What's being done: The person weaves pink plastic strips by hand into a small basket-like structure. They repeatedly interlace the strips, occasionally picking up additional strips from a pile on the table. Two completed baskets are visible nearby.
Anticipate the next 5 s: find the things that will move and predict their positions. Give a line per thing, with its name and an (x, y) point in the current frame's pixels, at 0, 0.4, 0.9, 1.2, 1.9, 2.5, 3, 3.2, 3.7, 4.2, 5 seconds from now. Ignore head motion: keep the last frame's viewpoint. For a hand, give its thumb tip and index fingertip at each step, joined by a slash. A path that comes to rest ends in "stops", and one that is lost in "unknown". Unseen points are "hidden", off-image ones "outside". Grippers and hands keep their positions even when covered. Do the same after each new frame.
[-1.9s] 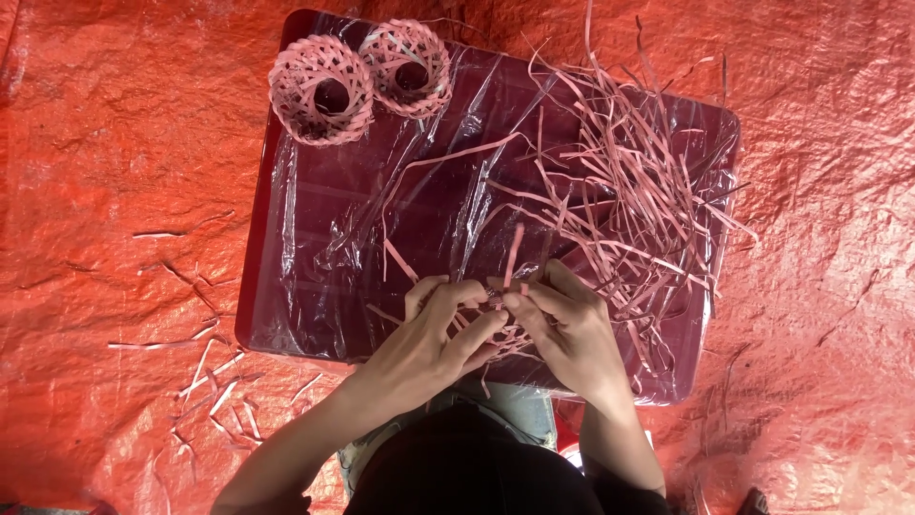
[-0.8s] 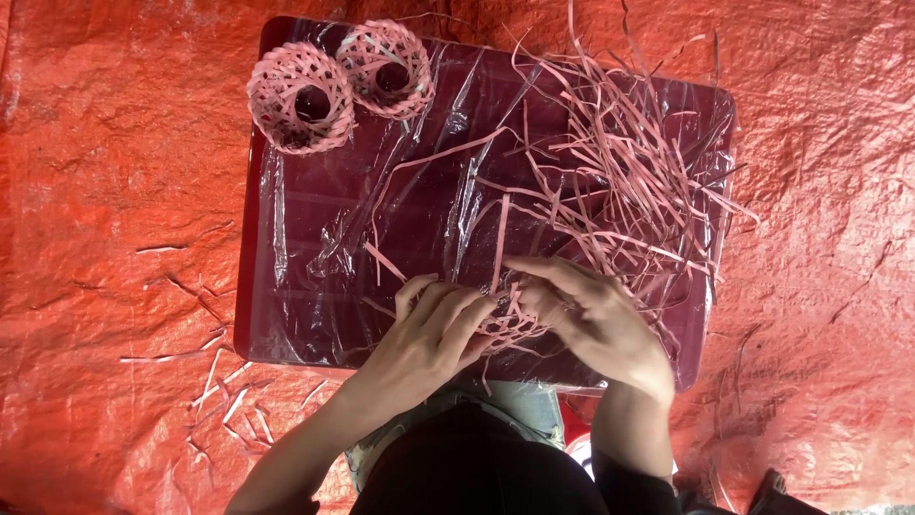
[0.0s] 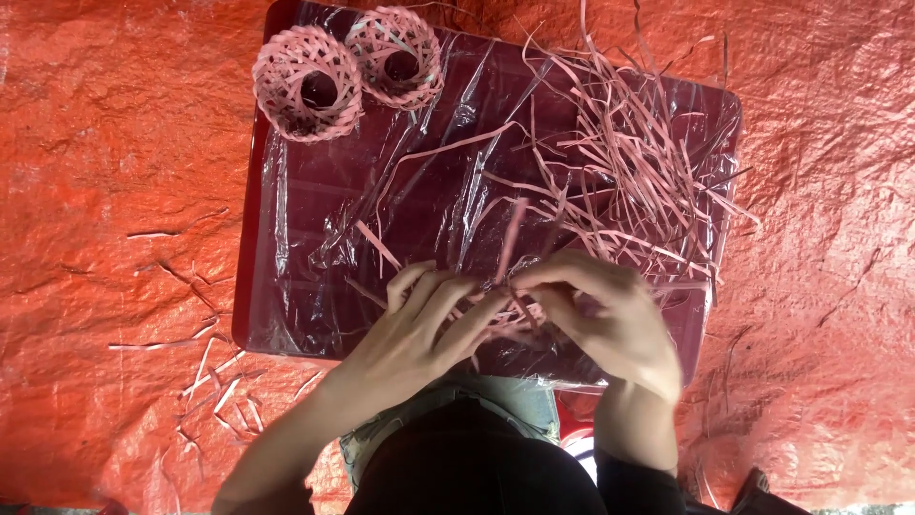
partly woven pink strip basket: (497, 312) (500, 268) (500, 238) (512, 248) (512, 260) (501, 263) (505, 257) (507, 255) (500, 248) stops
left hand: (478, 326)/(502, 298) (494, 271)/(519, 264) (477, 255)/(498, 242) (491, 262)/(512, 242) (493, 258)/(497, 236) (492, 261)/(492, 227) (492, 253)/(506, 217) (503, 269)/(493, 206) (503, 273)/(486, 197) (497, 271)/(487, 199) (498, 268)/(485, 194)
right hand: (540, 295)/(516, 291) (553, 273)/(541, 262) (530, 243)/(512, 221) (552, 247)/(530, 208) (530, 238)/(514, 202) (498, 239)/(499, 231) (515, 237)/(507, 227) (506, 230)/(498, 221) (564, 236)/(556, 230) (518, 263)/(527, 236) (523, 253)/(519, 245)

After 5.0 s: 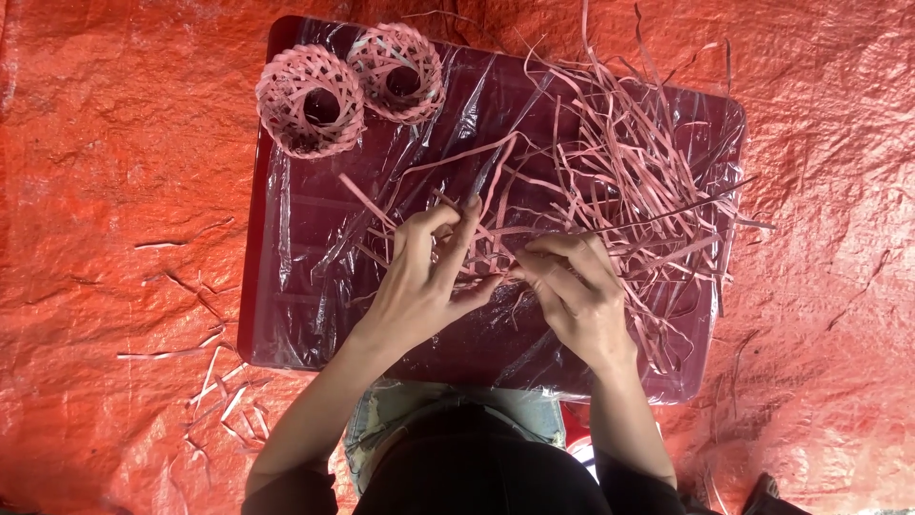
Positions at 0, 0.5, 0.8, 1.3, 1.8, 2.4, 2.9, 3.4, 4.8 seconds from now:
left hand: (495, 278)/(480, 206) (492, 269)/(460, 198) (481, 277)/(453, 222) (477, 271)/(486, 253) (480, 272)/(487, 251) (478, 282)/(494, 264) (472, 281)/(478, 264) (468, 292)/(494, 230) (472, 293)/(497, 225)
right hand: (519, 264)/(516, 256) (492, 282)/(500, 249) (494, 279)/(499, 255) (494, 271)/(493, 253) (495, 272)/(492, 253) (551, 247)/(546, 236) (528, 256)/(533, 247) (549, 236)/(558, 223) (515, 232)/(498, 223)

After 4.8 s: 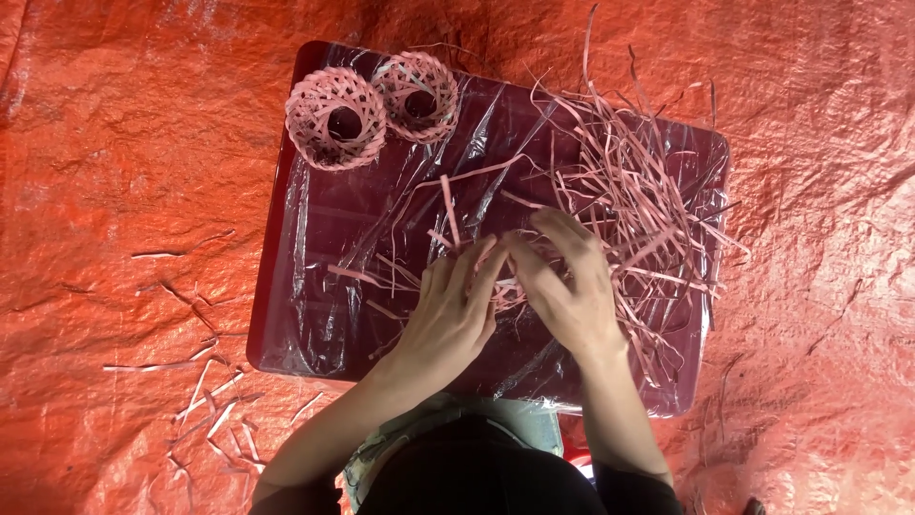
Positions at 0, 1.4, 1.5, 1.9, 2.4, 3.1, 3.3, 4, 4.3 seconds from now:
left hand: (481, 305)/(509, 240) (479, 303)/(515, 259) (480, 304)/(516, 260) (482, 300)/(505, 257) (489, 301)/(516, 260) (500, 306)/(506, 252) (505, 309)/(530, 266) (500, 302)/(521, 258) (504, 303)/(512, 261)
right hand: (523, 249)/(509, 239) (542, 262)/(549, 255) (540, 261)/(550, 259) (532, 262)/(543, 267) (532, 271)/(538, 266) (529, 271)/(532, 275) (535, 277)/(538, 282) (516, 278)/(527, 274) (519, 279)/(524, 281)

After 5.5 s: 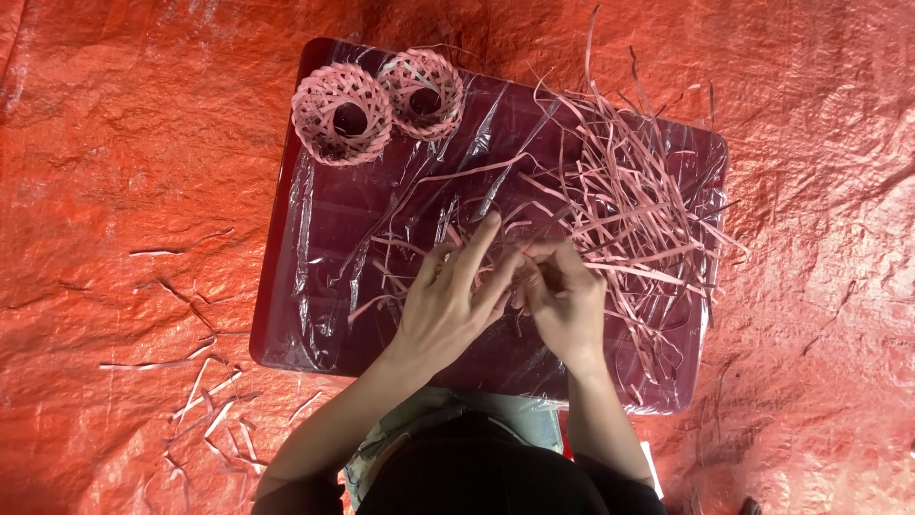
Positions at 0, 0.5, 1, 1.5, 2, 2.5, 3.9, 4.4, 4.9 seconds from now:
left hand: (500, 286)/(517, 254) (503, 295)/(488, 262) (506, 293)/(493, 257) (502, 293)/(492, 265) (503, 294)/(494, 258) (509, 293)/(484, 260) (507, 281)/(490, 248) (506, 281)/(496, 257) (506, 283)/(502, 262)
right hand: (521, 261)/(521, 262) (544, 251)/(541, 251) (532, 246)/(529, 248) (493, 272)/(525, 250) (486, 269)/(518, 248) (491, 264)/(507, 250) (515, 266)/(517, 257) (516, 264)/(517, 254) (507, 268)/(510, 258)

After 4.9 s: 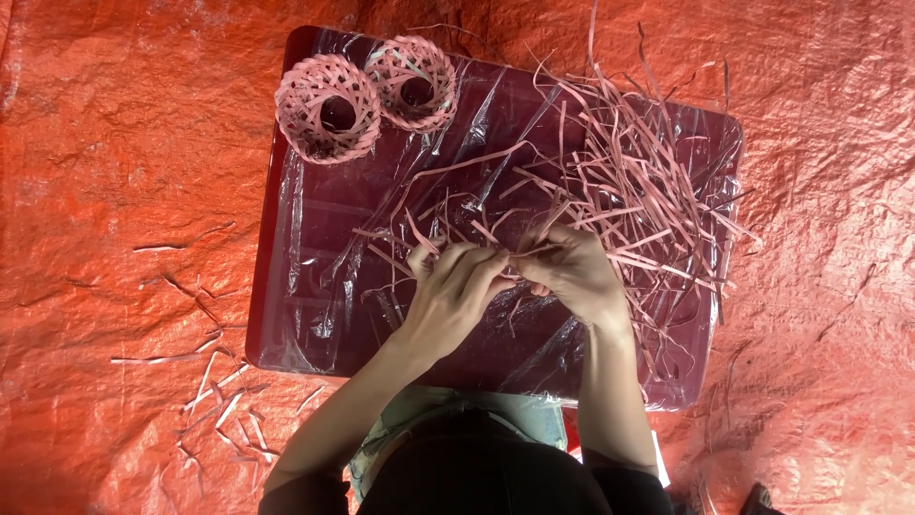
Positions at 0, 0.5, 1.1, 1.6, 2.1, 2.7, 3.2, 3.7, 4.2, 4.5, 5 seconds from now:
partly woven pink strip basket: (495, 267) (493, 264) (496, 260) (497, 255) (492, 254) (491, 250) (493, 250) (517, 272) (505, 265) (503, 281) (504, 295)
left hand: (508, 278)/(504, 257) (502, 275)/(501, 241) (497, 277)/(492, 238) (493, 274)/(496, 242) (485, 267)/(486, 243) (484, 257)/(486, 238) (486, 257)/(493, 239) (502, 284)/(493, 248) (492, 271)/(476, 219) (499, 283)/(469, 223) (509, 295)/(490, 274)
right hand: (509, 263)/(512, 252) (515, 261)/(512, 250) (536, 258)/(531, 224) (513, 275)/(520, 239) (509, 267)/(510, 255) (511, 259)/(507, 256) (518, 259)/(511, 259) (577, 308)/(589, 309) (530, 261)/(541, 234) (528, 266)/(527, 250) (530, 283)/(523, 274)

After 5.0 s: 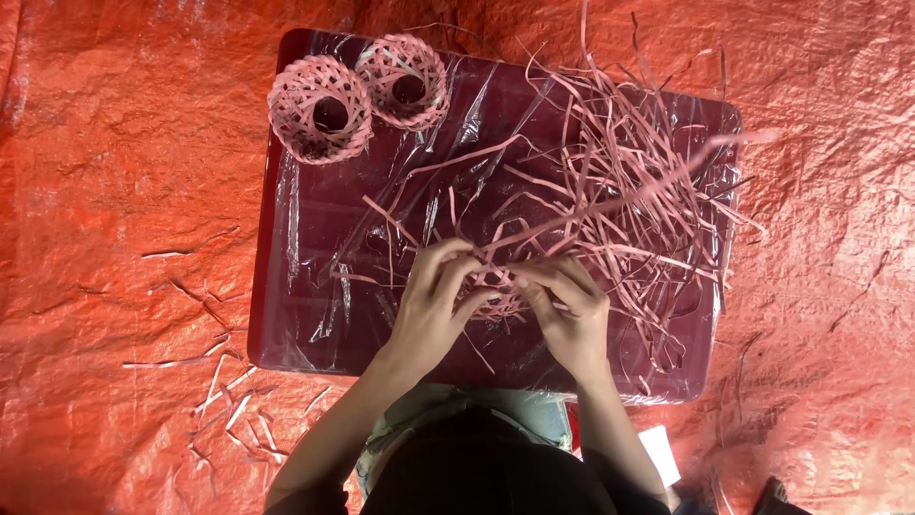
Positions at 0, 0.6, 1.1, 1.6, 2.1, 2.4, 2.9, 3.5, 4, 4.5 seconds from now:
left hand: (497, 290)/(478, 268) (491, 283)/(480, 275) (490, 283)/(505, 255) (488, 283)/(509, 257) (482, 285)/(517, 264) (466, 285)/(525, 272) (467, 283)/(523, 267) (496, 282)/(505, 243) (497, 293)/(507, 259) (496, 291)/(507, 267)
right hand: (517, 277)/(509, 267) (515, 274)/(508, 267) (532, 266)/(539, 258) (534, 269)/(545, 251) (535, 264)/(535, 255) (528, 270)/(532, 248) (529, 277)/(529, 258) (539, 269)/(539, 254) (532, 275)/(530, 259) (525, 272)/(528, 255)

